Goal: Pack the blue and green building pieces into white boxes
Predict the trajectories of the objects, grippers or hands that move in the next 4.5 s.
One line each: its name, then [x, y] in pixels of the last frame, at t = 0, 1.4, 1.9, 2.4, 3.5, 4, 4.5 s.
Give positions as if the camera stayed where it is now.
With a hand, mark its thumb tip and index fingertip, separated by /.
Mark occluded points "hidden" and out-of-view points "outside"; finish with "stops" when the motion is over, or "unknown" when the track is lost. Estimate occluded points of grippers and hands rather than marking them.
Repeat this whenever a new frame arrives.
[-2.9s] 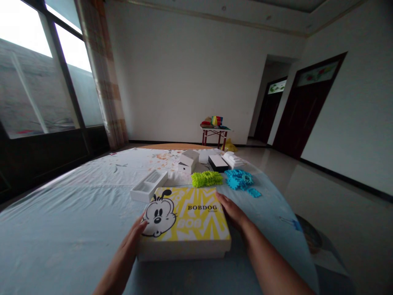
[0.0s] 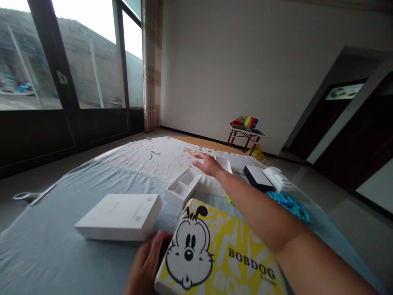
yellow BOBDOG shoe box: [221, 254] [221, 255] [221, 258] [217, 266] [230, 161] [231, 164] [233, 168]
left hand: [163, 232]/[174, 239] [166, 233]/[177, 237] [174, 238]/[179, 243] stops
right hand: [193, 168]/[193, 160] [240, 196]/[239, 189] [264, 244]/[251, 255] [275, 259]/[258, 260] [245, 160]/[245, 165] unknown

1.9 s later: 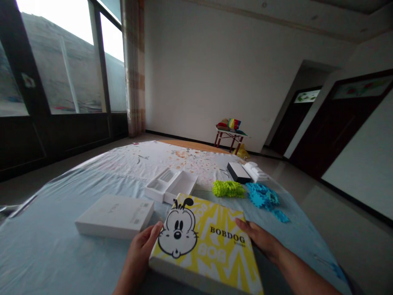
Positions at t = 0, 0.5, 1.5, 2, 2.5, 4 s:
yellow BOBDOG shoe box: [206, 239] [203, 245] [214, 160] [215, 162] stops
right hand: [237, 220]/[229, 232] [245, 229]/[234, 233] [226, 158]/[227, 162] unknown

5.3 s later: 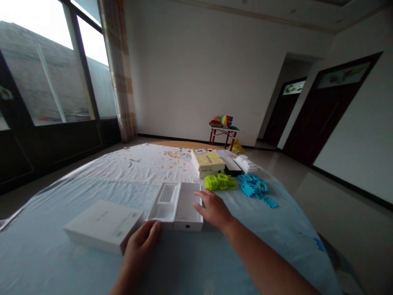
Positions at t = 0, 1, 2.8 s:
open white box base: [189, 206] [185, 205] [210, 213]
white compartment tray: [165, 203] [164, 202] [169, 189]
left hand: [161, 225]/[162, 228] [170, 228]/[165, 219] [176, 208]/[165, 199]
right hand: [193, 206]/[192, 196] [194, 205]/[194, 203] [230, 210]/[228, 201]

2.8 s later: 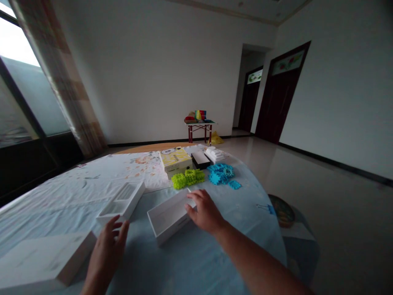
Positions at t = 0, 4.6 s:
open white box base: [172, 215] [166, 222]
left hand: [129, 222]/[121, 215] [144, 223]/[144, 216]
right hand: [186, 207]/[186, 198] [213, 193]/[206, 182]

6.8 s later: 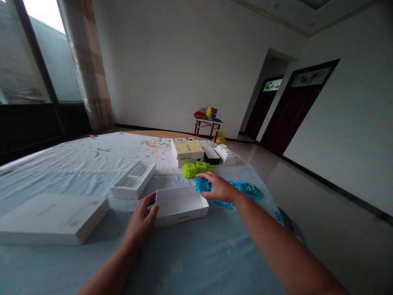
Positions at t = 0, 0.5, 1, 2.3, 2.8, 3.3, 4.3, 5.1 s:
blue building piece: [203, 185] [168, 209] stops
right hand: [203, 195]/[196, 177] [175, 215]/[164, 194] [173, 211]/[166, 204] [235, 185]/[231, 180] [230, 203]/[230, 186] [232, 195]/[235, 183] [251, 198]/[250, 191] [255, 198]/[255, 193]

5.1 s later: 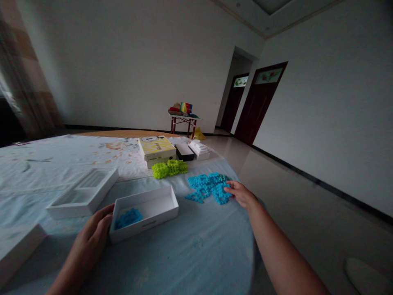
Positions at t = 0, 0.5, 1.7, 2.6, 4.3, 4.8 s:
blue building piece: [222, 194] [222, 199] [127, 218] stops
left hand: [112, 215]/[116, 207] [112, 214]/[117, 207] [114, 214]/[118, 208] [118, 215]/[117, 208] stops
right hand: [225, 189]/[225, 184] [222, 198]/[223, 193] [135, 214]/[135, 217] [137, 207]/[134, 202] [213, 195]/[215, 183] [213, 196]/[213, 184]

